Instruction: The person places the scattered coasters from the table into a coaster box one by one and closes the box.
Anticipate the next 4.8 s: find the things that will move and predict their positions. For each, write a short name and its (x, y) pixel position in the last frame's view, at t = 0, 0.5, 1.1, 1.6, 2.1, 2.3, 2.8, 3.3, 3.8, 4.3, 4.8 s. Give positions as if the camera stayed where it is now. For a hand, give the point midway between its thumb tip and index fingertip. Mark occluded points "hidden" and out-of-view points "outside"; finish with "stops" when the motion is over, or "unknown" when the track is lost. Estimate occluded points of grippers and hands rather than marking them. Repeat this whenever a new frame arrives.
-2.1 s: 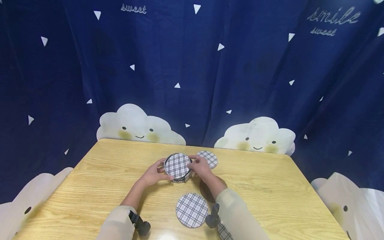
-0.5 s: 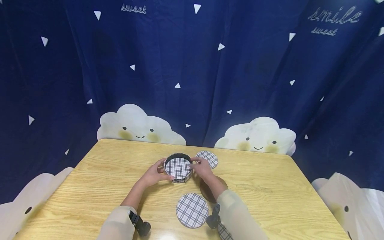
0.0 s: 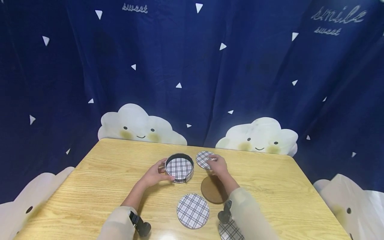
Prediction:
right hand: (209, 159) (219, 159) (219, 160) (215, 164) (215, 164) (217, 161) (215, 159) (220, 156) (222, 155) (219, 154) (215, 155)

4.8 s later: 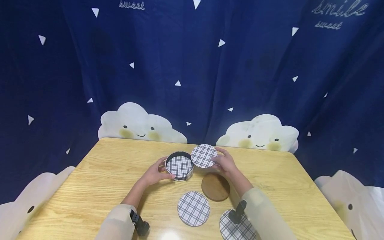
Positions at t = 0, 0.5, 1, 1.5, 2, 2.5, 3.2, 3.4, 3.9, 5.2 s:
round black-and-white plaid coaster: (204, 156) (200, 157) (192, 158) (188, 160) (186, 160) (183, 161) (181, 163) stops
right hand: (216, 153) (212, 154) (203, 155) (199, 156) (198, 156) (195, 156) (192, 157) (191, 157) stops

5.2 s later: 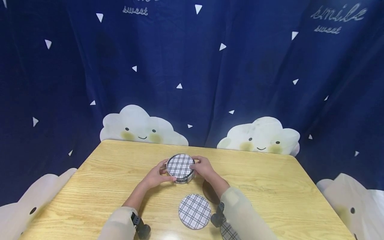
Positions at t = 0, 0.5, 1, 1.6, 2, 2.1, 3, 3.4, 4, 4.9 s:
round black-and-white plaid coaster: (230, 233) (230, 233) (230, 233) (230, 233) (230, 233) (230, 233) (230, 233) (246, 221) (247, 222) (247, 218)
right hand: (192, 162) (192, 164) (203, 168) (221, 182) (228, 199) (230, 203) (235, 217) (236, 218) (240, 216) (237, 204)

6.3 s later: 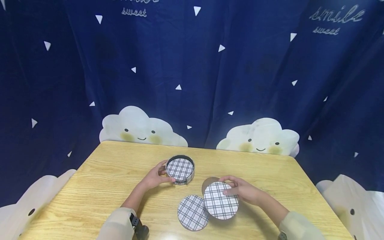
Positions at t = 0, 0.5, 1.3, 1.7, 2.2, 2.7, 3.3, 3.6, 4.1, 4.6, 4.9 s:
round black-and-white plaid coaster: (221, 200) (217, 196) (212, 190) (209, 187) (205, 182) (202, 177) (197, 173) (194, 171) (190, 169) (185, 166) (182, 166)
right hand: (222, 187) (220, 184) (216, 178) (214, 176) (211, 172) (209, 167) (206, 164) (203, 163) (200, 160) (196, 158) (194, 157)

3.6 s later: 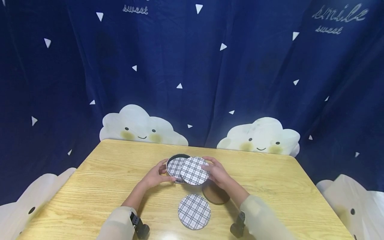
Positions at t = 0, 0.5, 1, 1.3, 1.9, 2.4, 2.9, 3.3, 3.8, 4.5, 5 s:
round black-and-white plaid coaster: (195, 171) (190, 168) (185, 165) (182, 165) (181, 164) (180, 164) (179, 165) stops
right hand: (203, 162) (200, 159) (197, 157) (194, 157) (193, 156) (191, 156) (192, 157) (192, 159) (192, 159) (192, 162) (191, 162)

